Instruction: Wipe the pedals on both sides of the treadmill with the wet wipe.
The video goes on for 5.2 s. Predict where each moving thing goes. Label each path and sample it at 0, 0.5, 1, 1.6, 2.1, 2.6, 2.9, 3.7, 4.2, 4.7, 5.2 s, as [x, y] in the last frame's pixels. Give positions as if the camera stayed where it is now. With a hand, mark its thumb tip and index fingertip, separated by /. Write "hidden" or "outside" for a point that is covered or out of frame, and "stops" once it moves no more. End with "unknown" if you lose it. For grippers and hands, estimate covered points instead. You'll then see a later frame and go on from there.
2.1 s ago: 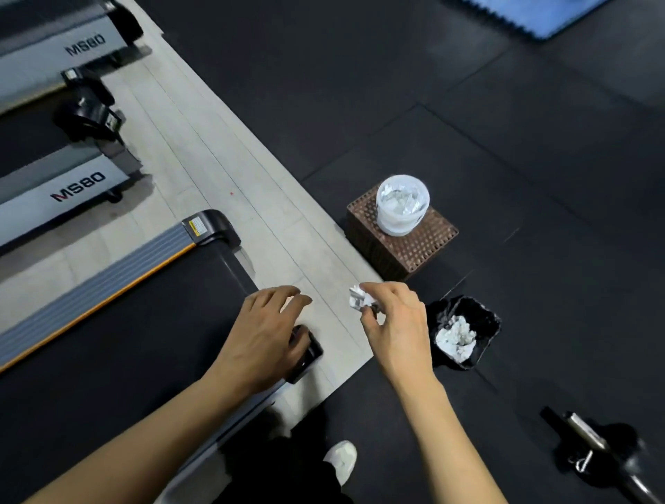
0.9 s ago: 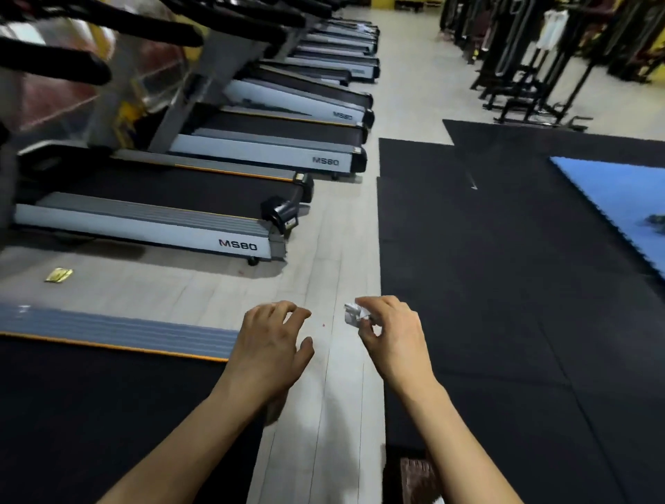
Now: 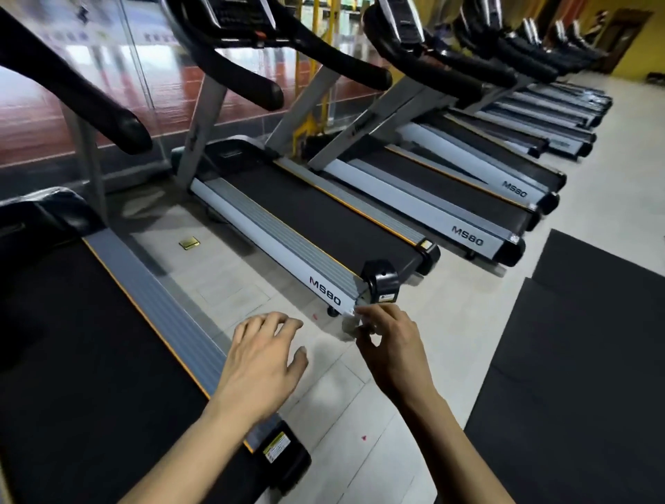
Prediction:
white wet wipe: [362, 315] [347, 232] [296, 189] [227, 153] [197, 190] [189, 258] [189, 287] [171, 282] [143, 266] [119, 252] [101, 240]
left hand: [304, 347]/[299, 328] [326, 240]/[313, 236] [291, 201]/[277, 205] [226, 169]/[214, 174] [221, 202]/[212, 212] [215, 262]/[210, 276] [208, 293]/[205, 304] [199, 291]/[185, 299] [160, 268]/[148, 273] [133, 256]/[122, 263] [130, 256]/[115, 261]
right hand: [360, 335]/[354, 313] [350, 238]/[342, 224] [303, 195]/[292, 185] [233, 157]/[221, 150] [203, 191]/[191, 190] [193, 255]/[181, 258] [192, 285]/[183, 288] [175, 280]/[165, 282] [146, 264]/[137, 266] [122, 251]/[113, 252] [106, 238]/[97, 238]

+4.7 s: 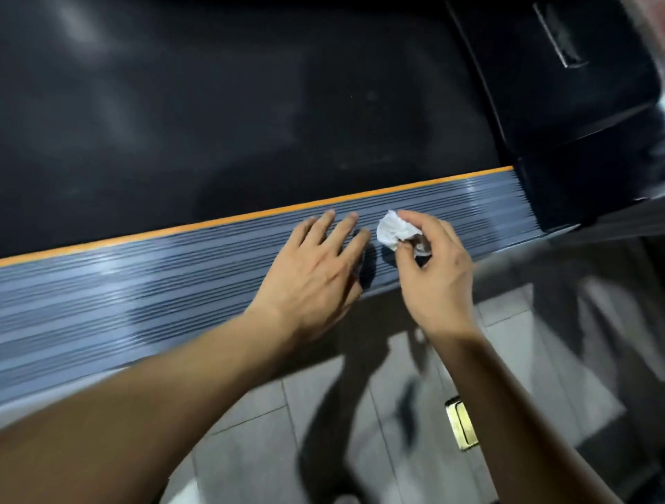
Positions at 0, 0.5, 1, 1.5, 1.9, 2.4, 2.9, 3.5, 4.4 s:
white wet wipe: [398, 232] [486, 197] [504, 183] [497, 179] [512, 175] [517, 185] [510, 214] [508, 236] [343, 224]
left hand: [359, 276]/[352, 236] [386, 268]/[384, 222] [390, 270]/[385, 221] [396, 272]/[388, 220] [401, 266]/[393, 217] [408, 275]/[392, 218] [410, 275]/[393, 217] [411, 276]/[391, 218] [308, 340]/[304, 272]
right hand: [405, 243]/[400, 214] [496, 212]/[497, 187] [506, 198]/[498, 182] [490, 191]/[480, 183] [513, 188]/[505, 173] [519, 203]/[511, 185] [508, 236]/[496, 215] [509, 263]/[500, 235] [345, 247]/[323, 233]

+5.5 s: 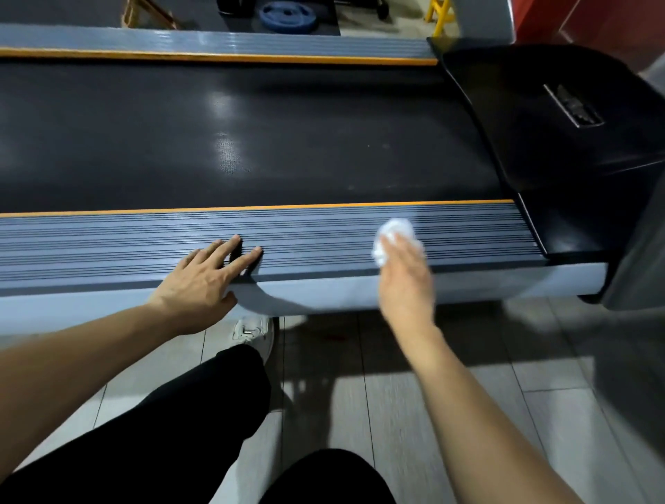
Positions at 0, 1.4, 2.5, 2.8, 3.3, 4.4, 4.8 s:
white wet wipe: [395, 239] [258, 205] [175, 257] [255, 252] [145, 216] [136, 254] [147, 257]
left hand: [239, 289]/[257, 240] [200, 304]/[203, 244] [127, 322]/[125, 256] [120, 320]/[122, 256] [78, 323]/[47, 261] [55, 327]/[49, 263] outside
right hand: [389, 261]/[384, 240] [261, 229]/[244, 217] [189, 288]/[166, 261] [265, 285]/[244, 257] [150, 238]/[128, 219] [142, 289]/[122, 259] [159, 291]/[136, 262]

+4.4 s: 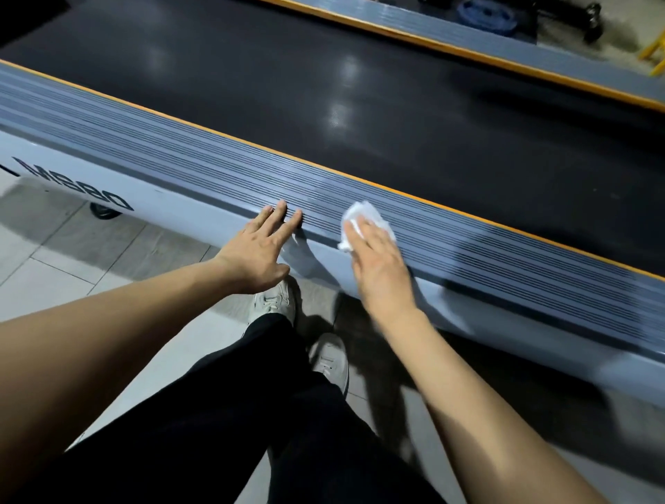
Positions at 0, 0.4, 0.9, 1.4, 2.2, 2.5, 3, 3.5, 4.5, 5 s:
white wet wipe: [365, 224] [373, 231] [267, 156] [236, 151] [249, 187] [259, 191] [276, 195] [276, 167] [182, 149] [165, 159]
left hand: [283, 263]/[298, 207] [234, 256]/[249, 206] [220, 218]/[225, 186] [203, 211]/[211, 189] [167, 223]/[184, 176] [170, 220]/[188, 175] [128, 201]/[146, 163] [117, 202]/[140, 155] [80, 201]/[83, 143] [68, 196]/[80, 142]
right hand: [356, 257]/[351, 224] [370, 265]/[363, 231] [260, 178]/[255, 157] [230, 176]/[222, 153] [251, 219]/[236, 182] [252, 224]/[245, 188] [267, 223]/[266, 192] [263, 180]/[268, 162] [164, 170]/[176, 150] [169, 194]/[154, 159]

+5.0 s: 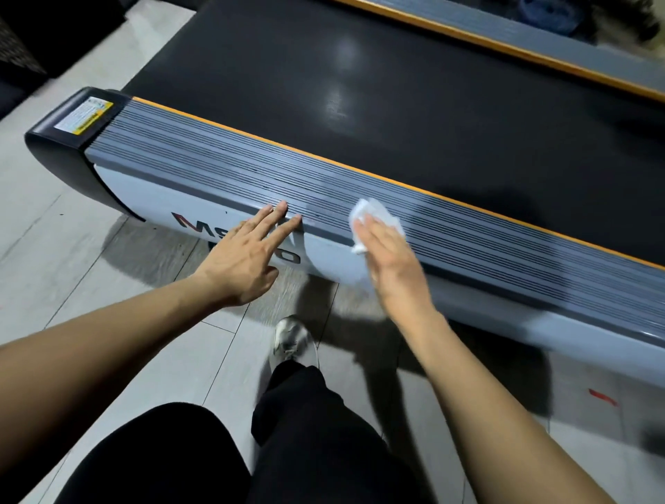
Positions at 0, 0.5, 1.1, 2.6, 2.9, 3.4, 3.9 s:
white wet wipe: [373, 221] [315, 200] [402, 221] [305, 181] [228, 172] [214, 167] [258, 165]
left hand: [277, 267]/[294, 209] [286, 260]/[295, 207] [219, 229]/[216, 179] [167, 231]/[186, 196] [158, 230]/[180, 194] [159, 225]/[172, 181] [122, 211]/[131, 158]
right hand: [374, 258]/[364, 222] [306, 231]/[300, 194] [385, 243]/[390, 218] [288, 199]/[290, 186] [231, 204]/[211, 167] [212, 196]/[198, 157] [245, 187]/[249, 159]

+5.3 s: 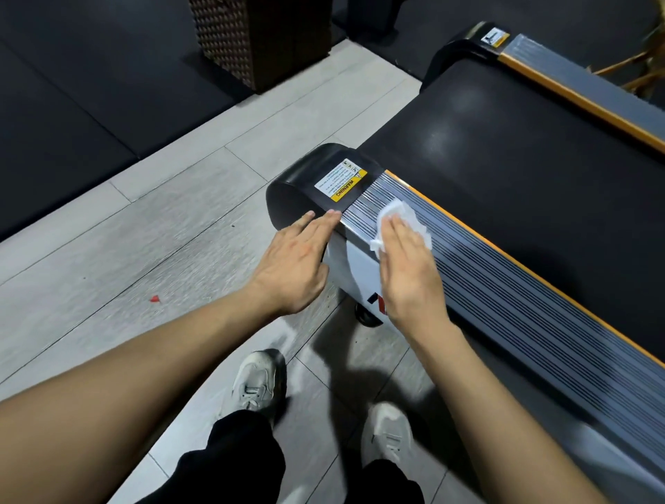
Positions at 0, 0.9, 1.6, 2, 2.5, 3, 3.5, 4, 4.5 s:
white wet wipe: [400, 225] [366, 201] [392, 178] [375, 176] [345, 177] [340, 175] [372, 162] [355, 152] [326, 151]
left hand: [314, 260]/[335, 209] [320, 262]/[347, 219] [317, 265]/[346, 214] [328, 268]/[347, 217] [327, 168]/[337, 152] [352, 200]/[359, 185] [371, 154]/[366, 161] [357, 171]/[365, 156] [338, 170]/[337, 147]
right hand: [382, 251]/[387, 220] [356, 226]/[357, 193] [380, 195]/[375, 188] [378, 191]/[369, 171] [384, 171]/[378, 144] [383, 189]/[372, 179] [383, 190]/[372, 183] [381, 189]/[371, 184] [367, 176]/[368, 181]

